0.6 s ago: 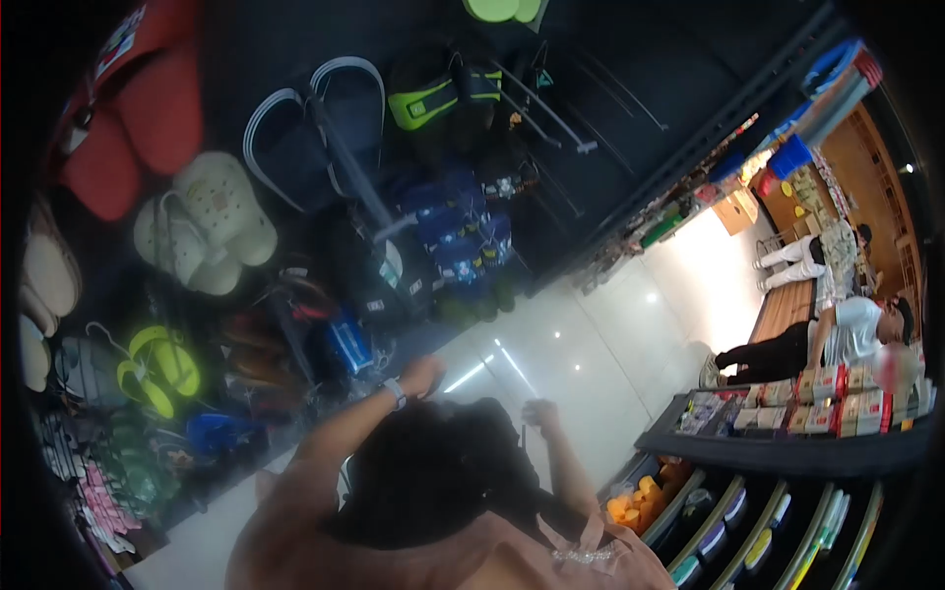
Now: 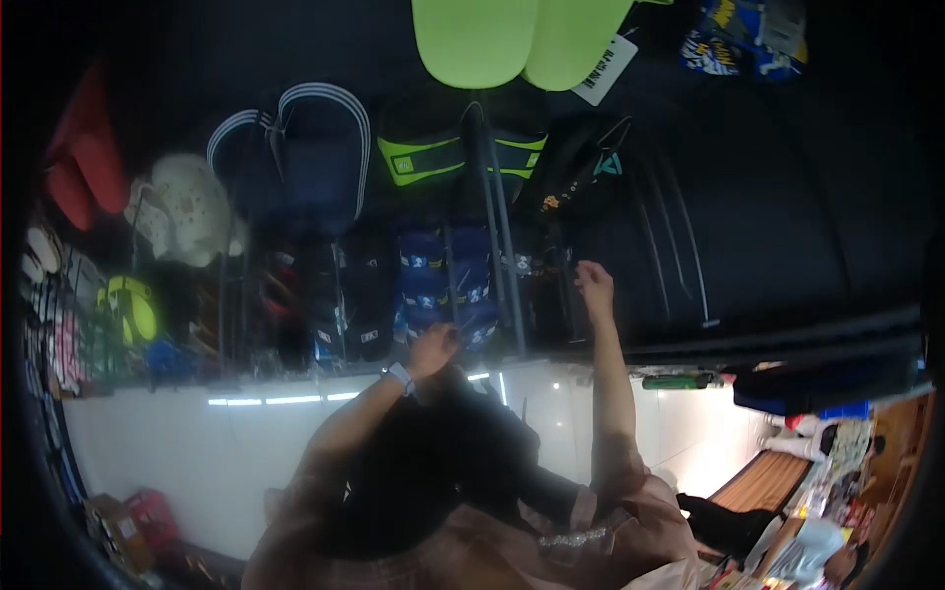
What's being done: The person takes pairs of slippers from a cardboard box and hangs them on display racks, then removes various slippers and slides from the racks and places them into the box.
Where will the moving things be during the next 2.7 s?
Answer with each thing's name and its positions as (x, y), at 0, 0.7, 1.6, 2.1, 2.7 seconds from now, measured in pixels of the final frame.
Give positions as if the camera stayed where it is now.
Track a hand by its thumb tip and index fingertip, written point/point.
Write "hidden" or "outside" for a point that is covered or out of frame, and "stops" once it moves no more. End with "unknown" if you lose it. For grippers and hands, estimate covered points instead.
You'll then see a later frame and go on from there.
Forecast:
blue patterned children's slippers: (446, 313) (434, 313) (326, 474) (293, 559) outside
black patterned children's slippers: (539, 271) (526, 255) (471, 408) (334, 442) (200, 477)
left hand: (453, 342)/(450, 322) (462, 339)/(453, 340) (307, 515)/(317, 520) (277, 587)/(282, 587) outside
right hand: (579, 268)/(578, 264) (558, 251)/(554, 267) (472, 410)/(479, 422) (342, 459)/(347, 460) (191, 482)/(194, 482)

